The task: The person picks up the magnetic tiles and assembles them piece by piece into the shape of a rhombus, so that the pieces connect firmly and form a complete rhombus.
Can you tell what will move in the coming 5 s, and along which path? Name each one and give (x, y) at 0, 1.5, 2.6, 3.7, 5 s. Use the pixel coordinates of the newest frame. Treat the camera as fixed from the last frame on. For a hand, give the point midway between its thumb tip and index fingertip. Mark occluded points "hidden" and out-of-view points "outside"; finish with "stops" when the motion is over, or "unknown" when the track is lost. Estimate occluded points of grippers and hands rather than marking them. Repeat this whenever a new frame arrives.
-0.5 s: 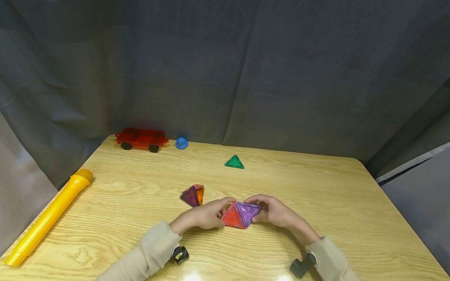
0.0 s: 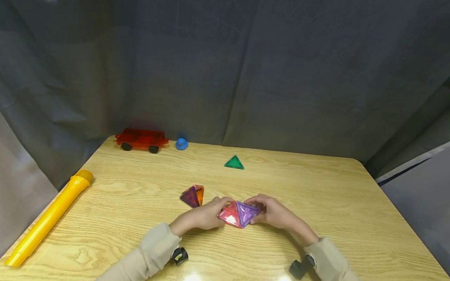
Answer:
green triangular magnetic tile: (234, 163) (234, 163) (234, 163) (244, 181) (249, 188)
right hand: (253, 211) (245, 215) (245, 176) (258, 191) (255, 184)

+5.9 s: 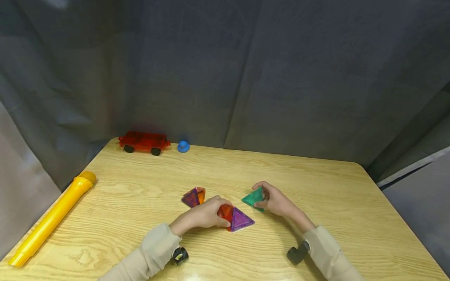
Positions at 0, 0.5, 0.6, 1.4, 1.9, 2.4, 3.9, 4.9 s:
red triangular magnetic tile piece: (226, 214) (226, 213) (226, 213) (228, 212) (229, 212) (231, 213) (231, 210) (239, 207)
purple triangular magnetic tile: (240, 220) (240, 220) (240, 220) (238, 219) (238, 219) (238, 221) (235, 223) (231, 214)
green triangular magnetic tile: (255, 198) (250, 204) (249, 205) (244, 209) (243, 208) (242, 209) (244, 218) (237, 219)
right hand: (259, 194) (255, 199) (254, 200) (249, 206) (247, 206) (246, 210) (244, 214) (247, 212)

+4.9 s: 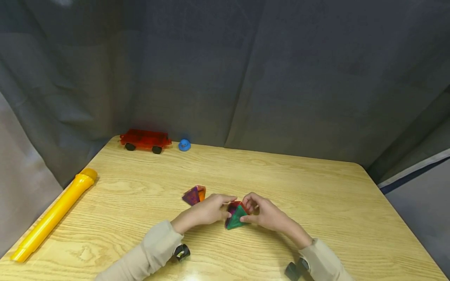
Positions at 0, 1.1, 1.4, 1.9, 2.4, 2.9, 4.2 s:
red triangular magnetic tile piece: (240, 205) (243, 205) (244, 204) (244, 202) (242, 201) (240, 199) (237, 196)
green triangular magnetic tile: (237, 218) (238, 217) (238, 217) (238, 214) (236, 212) (236, 212) (236, 208)
purple and orange magnetic tile pyramid: (195, 196) (198, 198) (203, 201) (212, 205) (218, 209) (219, 209) (222, 206)
left hand: (241, 204) (207, 189) (213, 192) (222, 196) (229, 201) (229, 200) (234, 198)
right hand: (248, 211) (243, 208) (244, 207) (244, 204) (242, 203) (241, 203) (235, 197)

